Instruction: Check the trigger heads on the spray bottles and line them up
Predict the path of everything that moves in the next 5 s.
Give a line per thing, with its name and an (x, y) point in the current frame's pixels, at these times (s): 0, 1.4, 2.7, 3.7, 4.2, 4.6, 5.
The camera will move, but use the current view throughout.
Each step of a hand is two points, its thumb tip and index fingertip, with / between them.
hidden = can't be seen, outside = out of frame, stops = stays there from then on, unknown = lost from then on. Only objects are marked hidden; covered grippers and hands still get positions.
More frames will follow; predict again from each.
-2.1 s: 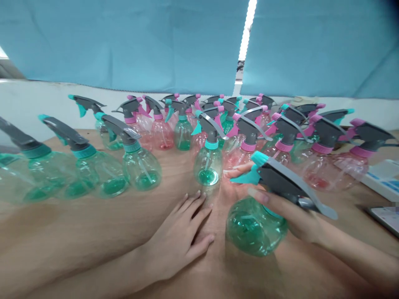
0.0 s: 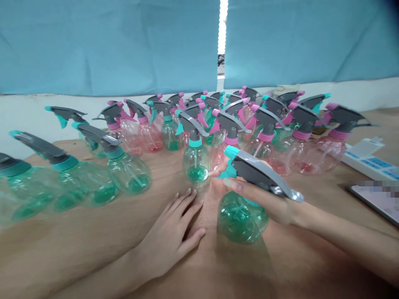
right hand: (225, 183)/(226, 183) (226, 189)/(219, 174) (227, 186)/(242, 196) (230, 188)/(242, 191) (228, 189)/(231, 181) (230, 190)/(241, 191) (228, 189)/(242, 191)

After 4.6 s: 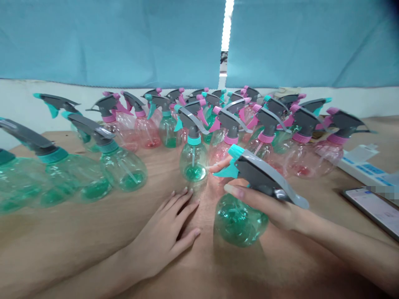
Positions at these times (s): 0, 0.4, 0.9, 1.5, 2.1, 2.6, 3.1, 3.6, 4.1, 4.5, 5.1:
right hand: (228, 191)/(240, 193) (226, 190)/(241, 193) (227, 192)/(246, 200) (229, 192)/(229, 182) (226, 188)/(235, 192) (229, 188)/(250, 196) (227, 189)/(247, 201) (225, 189)/(244, 201) (227, 190)/(245, 201) (227, 189)/(250, 198) (228, 190)/(246, 191)

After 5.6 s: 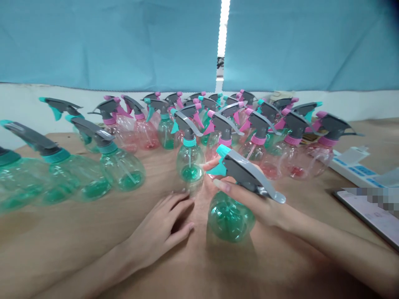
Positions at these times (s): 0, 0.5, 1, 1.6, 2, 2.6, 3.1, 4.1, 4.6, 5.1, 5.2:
green spray bottle with grey and teal trigger head: (234, 201) (231, 201) (173, 202) (157, 170) (155, 161) (155, 156) stops
green spray bottle with grey and teal trigger head: (190, 152) (190, 152) (190, 152) (190, 152) (190, 152) (190, 152) (189, 154) (208, 214) (247, 240) (245, 222) (244, 213)
left hand: (191, 223)/(197, 202) (208, 238)/(206, 202) (185, 235)/(167, 192) (140, 230)/(129, 200) (141, 237)/(138, 210) (141, 233)/(142, 207) (142, 229)/(146, 206) (218, 248)/(200, 193) (268, 293)/(260, 218) (240, 272)/(229, 194) (224, 259)/(219, 195)
right hand: (218, 184)/(233, 197) (211, 181)/(205, 169) (121, 202)/(140, 191) (134, 170)/(151, 170) (135, 157)/(152, 157) (169, 166)/(175, 163) (176, 163)/(198, 143) (191, 243)/(207, 208) (223, 221)/(223, 199) (224, 191)/(227, 192) (226, 185)/(234, 192)

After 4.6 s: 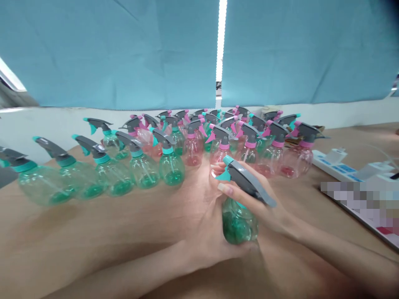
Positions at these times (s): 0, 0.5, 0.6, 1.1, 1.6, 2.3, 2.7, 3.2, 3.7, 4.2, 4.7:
green spray bottle with grey and teal trigger head: (240, 208) (237, 191) (236, 187) (239, 182) stops
left hand: (257, 246)/(249, 194) (238, 239)/(229, 185) (227, 235)/(222, 188) (219, 224)/(217, 193) (218, 220)/(218, 191) stops
right hand: (222, 188)/(222, 177) (223, 174)/(225, 175) (224, 171)/(230, 176) (231, 165)/(233, 173) (235, 162)/(231, 175) (235, 168)/(223, 165) (235, 169)/(223, 167) (236, 169)/(223, 169) (237, 168)/(223, 169) (238, 168)/(223, 171) (235, 166)/(227, 172)

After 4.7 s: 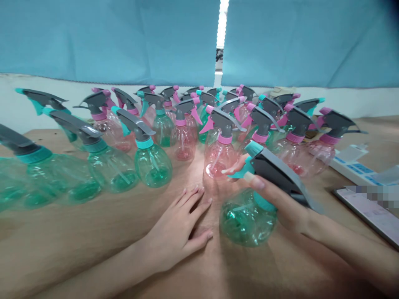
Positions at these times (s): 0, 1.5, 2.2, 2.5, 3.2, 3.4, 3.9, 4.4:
right hand: (245, 178)/(231, 183) (246, 185)/(228, 164) (245, 183)/(228, 165) (247, 181)/(229, 164) (246, 179)/(231, 171) (247, 183)/(231, 185) (250, 184)/(235, 186) (246, 185)/(224, 167)

